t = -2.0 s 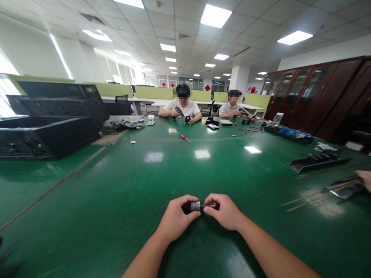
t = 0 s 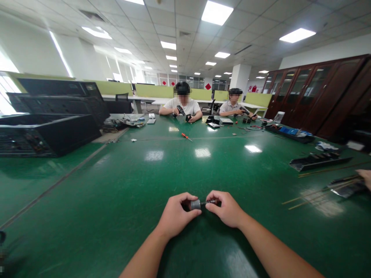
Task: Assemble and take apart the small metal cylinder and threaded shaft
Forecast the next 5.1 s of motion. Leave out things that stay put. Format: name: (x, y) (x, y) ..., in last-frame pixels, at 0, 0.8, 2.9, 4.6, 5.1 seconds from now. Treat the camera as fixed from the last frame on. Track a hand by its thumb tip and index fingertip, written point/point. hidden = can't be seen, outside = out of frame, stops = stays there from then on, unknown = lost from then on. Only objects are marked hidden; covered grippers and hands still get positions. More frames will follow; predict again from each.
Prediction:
small metal cylinder with threaded shaft: (199, 204) (199, 204) outside hidden hidden
left hand: (200, 211)/(199, 202) (200, 212)/(199, 203) outside unknown
right hand: (207, 206)/(207, 205) (207, 207)/(207, 206) (210, 220)/(202, 211) (210, 244)/(200, 235) (209, 245)/(199, 234)

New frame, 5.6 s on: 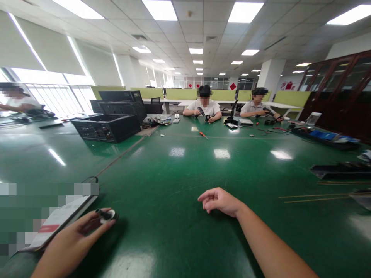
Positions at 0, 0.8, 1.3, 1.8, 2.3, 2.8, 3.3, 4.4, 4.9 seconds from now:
small metal cylinder with threaded shaft: (107, 215) (205, 185) (204, 187) (204, 187) (204, 186) (204, 186) stops
left hand: (121, 215)/(119, 207) (204, 190)/(205, 182) (205, 191)/(205, 185) (205, 192)/(205, 185) (205, 192)/(205, 185) (205, 191)/(204, 184) (205, 191)/(205, 184) (204, 189)/(203, 182) (204, 188)/(203, 181)
right hand: (204, 209)/(198, 201) (210, 194)/(206, 183) (209, 193)/(206, 188) (207, 191)/(206, 188) (208, 190)/(206, 188) (209, 189)/(207, 188) (208, 189)/(207, 188) (209, 187)/(209, 187) (210, 186)/(210, 186)

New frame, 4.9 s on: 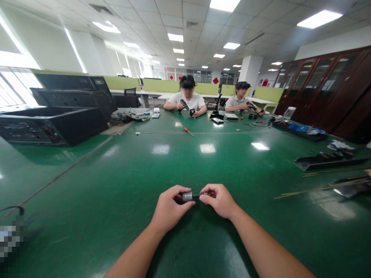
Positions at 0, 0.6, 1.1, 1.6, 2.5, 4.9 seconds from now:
small metal cylinder with threaded shaft: (191, 196) (191, 195) (191, 195) (191, 195) (190, 194) (178, 202)
left hand: (193, 202)/(191, 192) (192, 201)/(191, 192) (193, 200)/(191, 191) (192, 200)/(190, 191) (191, 199)/(189, 190) (180, 208)/(179, 199)
right hand: (200, 198)/(200, 198) (201, 197)/(201, 197) (203, 195)/(202, 195) (204, 195)/(203, 195) (206, 194)/(205, 193) (209, 193)/(197, 202)

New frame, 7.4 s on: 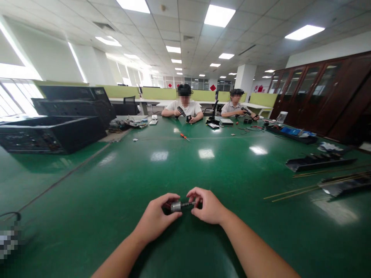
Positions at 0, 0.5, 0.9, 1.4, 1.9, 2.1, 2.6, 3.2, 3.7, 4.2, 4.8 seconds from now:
right hand: (193, 212)/(187, 199) (188, 213)/(186, 208) (188, 212)/(186, 207) (189, 212)/(187, 208) (189, 211)/(187, 208) (189, 211)/(188, 209) (189, 210)/(188, 208) (190, 210)/(189, 208) (190, 209)/(190, 208) stops

